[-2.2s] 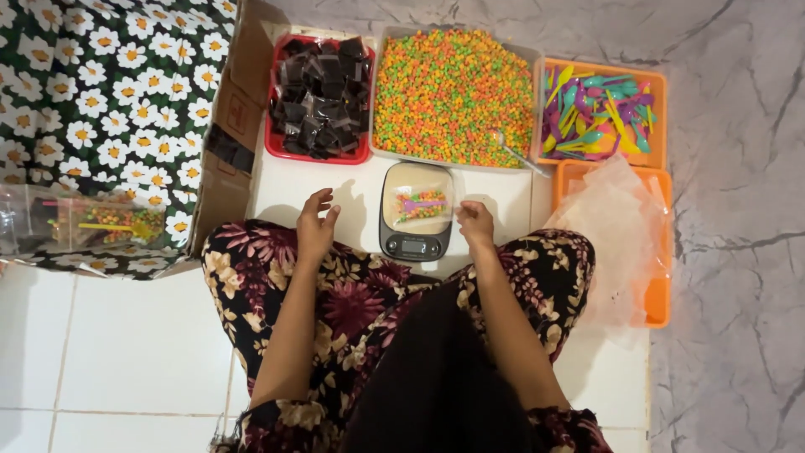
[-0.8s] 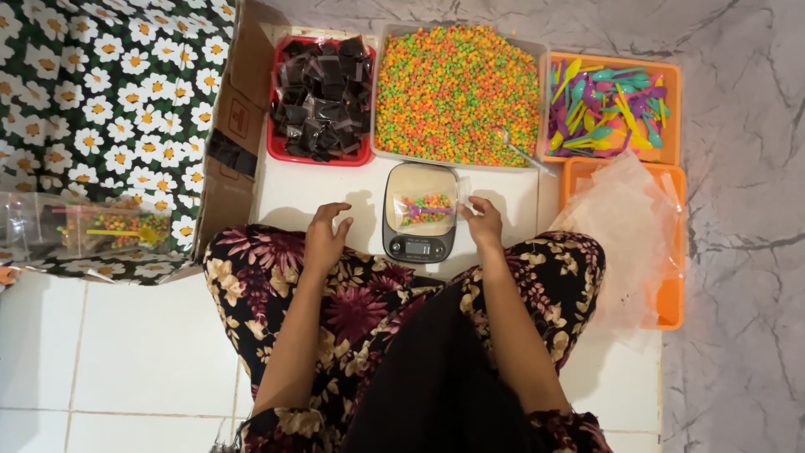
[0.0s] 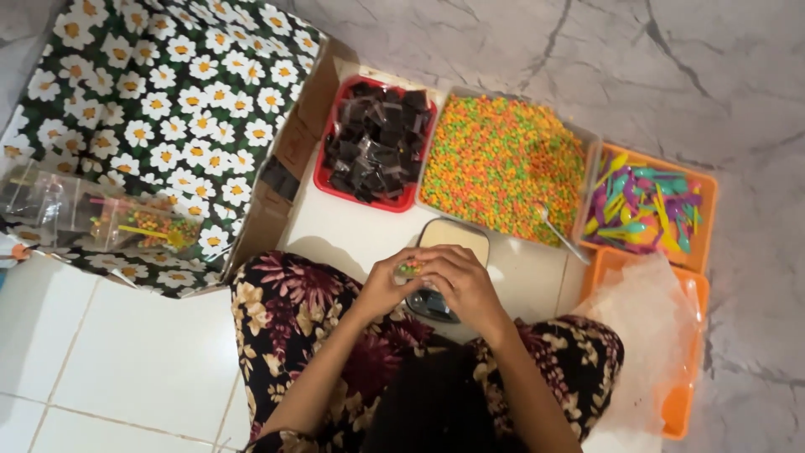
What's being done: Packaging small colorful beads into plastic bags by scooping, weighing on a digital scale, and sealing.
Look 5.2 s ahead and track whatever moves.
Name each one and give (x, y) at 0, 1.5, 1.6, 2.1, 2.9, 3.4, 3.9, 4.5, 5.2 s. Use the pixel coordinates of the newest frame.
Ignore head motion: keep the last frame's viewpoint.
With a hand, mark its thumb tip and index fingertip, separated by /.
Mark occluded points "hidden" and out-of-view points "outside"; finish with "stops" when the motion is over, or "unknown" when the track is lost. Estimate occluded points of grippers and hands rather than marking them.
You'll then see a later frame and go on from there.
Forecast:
clear plastic bag of colorful beads: (407, 268) (347, 221) (349, 220) (392, 251) (462, 291) (480, 293) (490, 310) (506, 326) (516, 339)
small dark brown sachet: hidden (380, 160) (375, 159) (403, 238) (478, 303) (498, 299) (511, 314) hidden hidden
left hand: (427, 286)/(428, 254) (360, 225)/(342, 200) (362, 225)/(345, 198) (403, 269)/(397, 236) (460, 301)/(477, 276) (480, 300)/(500, 280) (507, 317)/(520, 297) (528, 340)/(526, 325) (535, 344)/(537, 335)
right hand: (421, 272)/(417, 274) (388, 150)/(386, 150) (388, 154)/(385, 152) (431, 232)/(417, 231) (491, 301)/(494, 304) (541, 319)/(515, 300) (526, 335)/(513, 330) (549, 349)/(554, 327) (549, 351)/(567, 328)

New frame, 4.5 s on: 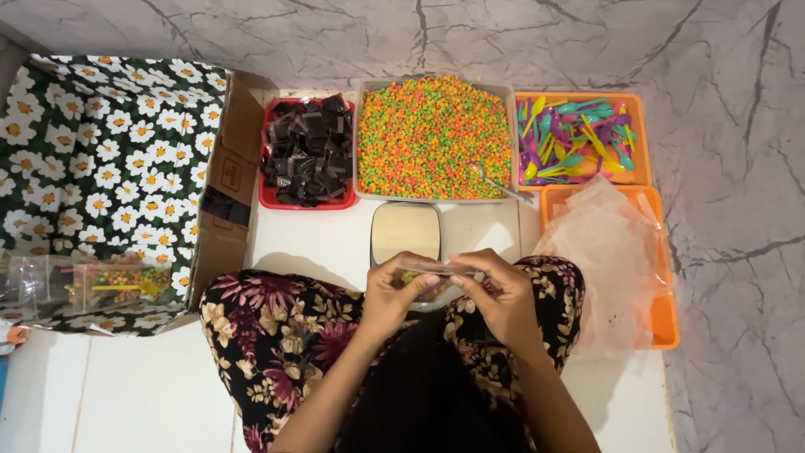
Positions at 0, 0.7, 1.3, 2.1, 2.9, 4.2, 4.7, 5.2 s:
clear plastic bag of colorful beads: (434, 278) (443, 285) (437, 293) (434, 288) (353, 250) outside outside outside
left hand: (441, 280)/(438, 268) (439, 278)/(441, 270) (446, 286)/(441, 277) (443, 282)/(440, 273) (364, 249)/(365, 241) outside outside (12, 254)/outside
right hand: (454, 280)/(451, 258) (452, 281)/(458, 255) (451, 285)/(458, 268) (449, 281)/(456, 266) (475, 246)/(484, 229) unknown

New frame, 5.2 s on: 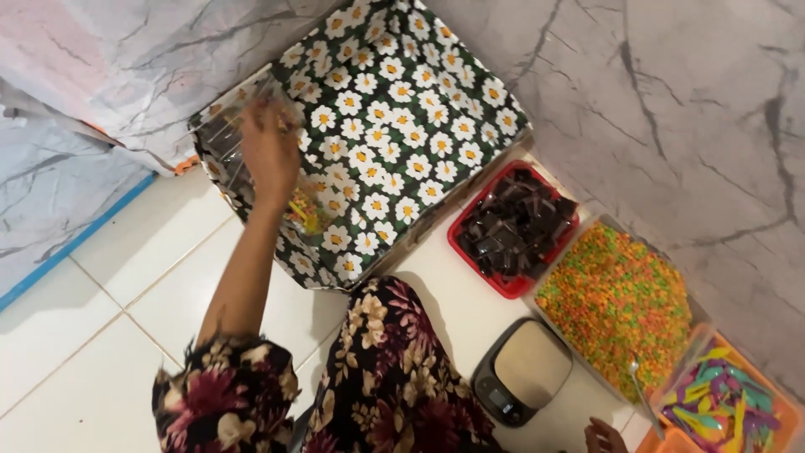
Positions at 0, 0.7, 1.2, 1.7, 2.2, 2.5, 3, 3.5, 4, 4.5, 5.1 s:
clear plastic bag of colorful beads: (277, 111) hidden hidden hidden hidden (324, 157) stops
left hand: (287, 133)/(279, 99) (464, 364)/(477, 346) (469, 364)/(477, 349) (488, 392)/(500, 378) outside outside outside outside outside outside outside
right hand: (586, 427)/(592, 418) outside outside outside outside outside outside outside outside outside outside

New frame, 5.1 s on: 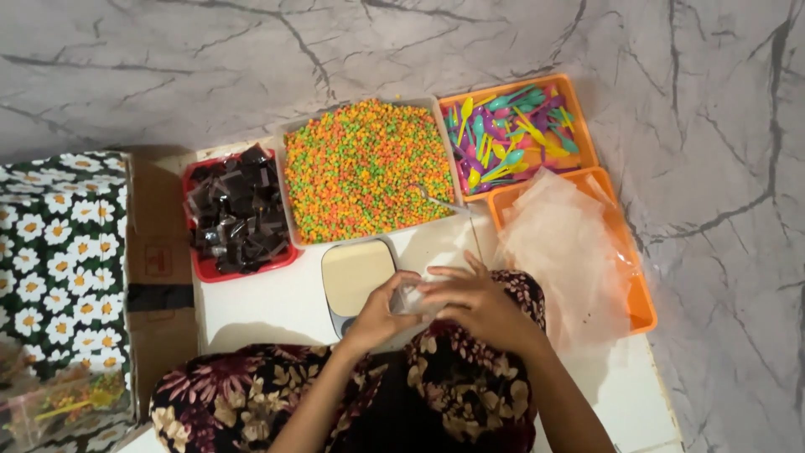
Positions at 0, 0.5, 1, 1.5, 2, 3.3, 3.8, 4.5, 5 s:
small clear plastic zip bag: (413, 297) (417, 241) (450, 199) (424, 243) (391, 284) (339, 299) (357, 240) (367, 190) (354, 197)
small purple plastic spoon: hidden hidden (468, 152) (498, 208) (386, 286) (339, 305) (356, 248) hidden hidden
metal spoon: (440, 203) (440, 203) (440, 203) (440, 203) (440, 203) (451, 187) (432, 182) (415, 160) (433, 166)
left hand: (427, 321)/(424, 282) (444, 255)/(421, 219) (475, 214)/(447, 179) (450, 267)/(435, 228) (411, 309)/(408, 264) (363, 300)/(343, 280) (379, 250)/(354, 222) (389, 197)/(358, 169) (375, 200)/(347, 175)
right hand: (433, 314)/(425, 308) (480, 174)/(475, 164) (456, 164)/(459, 151) (520, 206)/(535, 192) (400, 281)/(392, 283) (474, 186)/(472, 182) (458, 172)/(456, 164) (449, 130)/(445, 116) (465, 145)/(461, 130)

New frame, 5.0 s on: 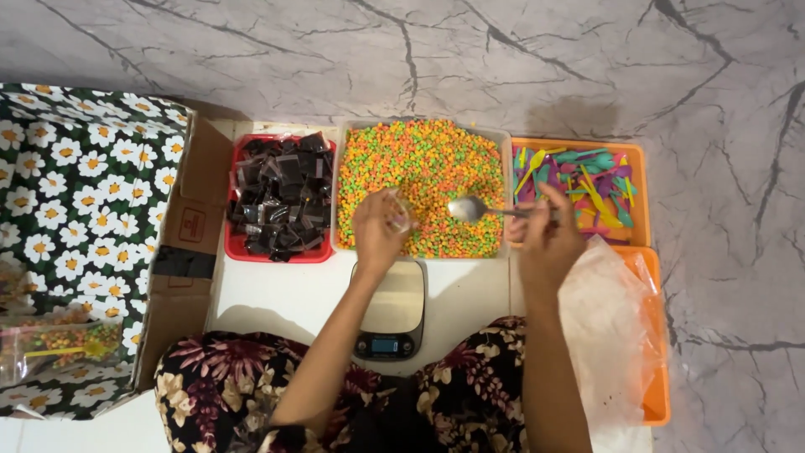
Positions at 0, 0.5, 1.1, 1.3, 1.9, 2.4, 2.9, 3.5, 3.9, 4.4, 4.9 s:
small clear plastic zip bag: (398, 214) (387, 241) (410, 217) (417, 215) (402, 201) (385, 210) (411, 210) (418, 203) (403, 215) (366, 220) (336, 248)
metal spoon: (493, 210) (462, 243) (475, 201) (466, 202) (505, 211) (488, 236) (480, 203) (493, 202) (479, 232) stops
left hand: (417, 223)/(397, 190) (409, 253)/(388, 221) (426, 234)/(406, 196) (439, 227)/(417, 188) (435, 213)/(411, 170) (413, 229)/(391, 187) (429, 233)/(411, 191) (441, 218)/(423, 175) (414, 209)/(406, 167) (398, 239)/(382, 213) (362, 268)/(345, 224)
right hand: (540, 202)/(540, 185) (508, 230)/(506, 226) (531, 191)/(530, 179) (512, 186)/(511, 168) (547, 210)/(551, 190) (514, 228)/(510, 219) (535, 195)/(534, 183) (555, 204)/(553, 194) (504, 231)/(521, 220) (439, 280)/(436, 269) (436, 266)/(432, 261)

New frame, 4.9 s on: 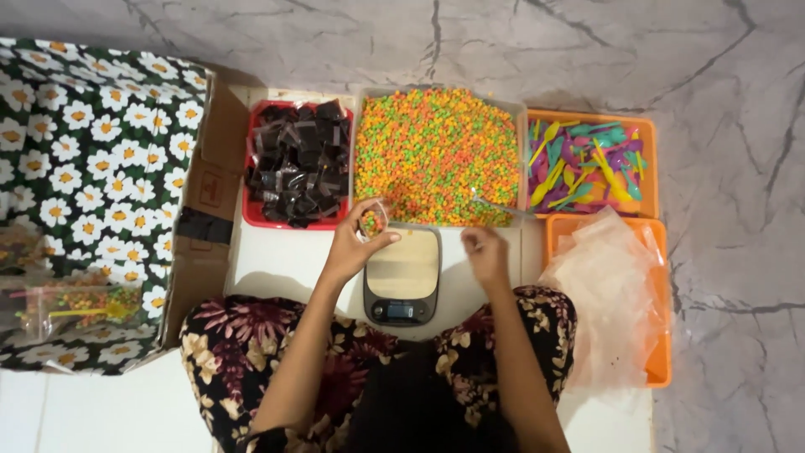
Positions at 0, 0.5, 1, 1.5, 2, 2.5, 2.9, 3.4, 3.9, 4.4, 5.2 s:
small clear plastic zip bag: (371, 221) (362, 259) (348, 264) (378, 267) (408, 266) (400, 265) (399, 260) (399, 260) (387, 260) (336, 237) (306, 230)
left hand: (401, 241)/(382, 197) (391, 275)/(365, 235) (375, 277)/(350, 238) (402, 284)/(379, 239) (424, 305)/(394, 231) (304, 277)/(271, 258) (302, 278)/(275, 261) (302, 279)/(276, 261) (304, 275)/(288, 257) (270, 211)/(264, 211) (268, 196)/(264, 194)
right hand: (464, 241)/(461, 237) (419, 239)/(424, 236) (413, 238)/(418, 238) (446, 225)/(452, 202) (419, 266)/(421, 262) (434, 266)/(436, 257) (453, 258)/(454, 252) (453, 261)/(455, 255) (416, 266)/(417, 260) (353, 242)/(350, 237) (323, 229)/(316, 231)

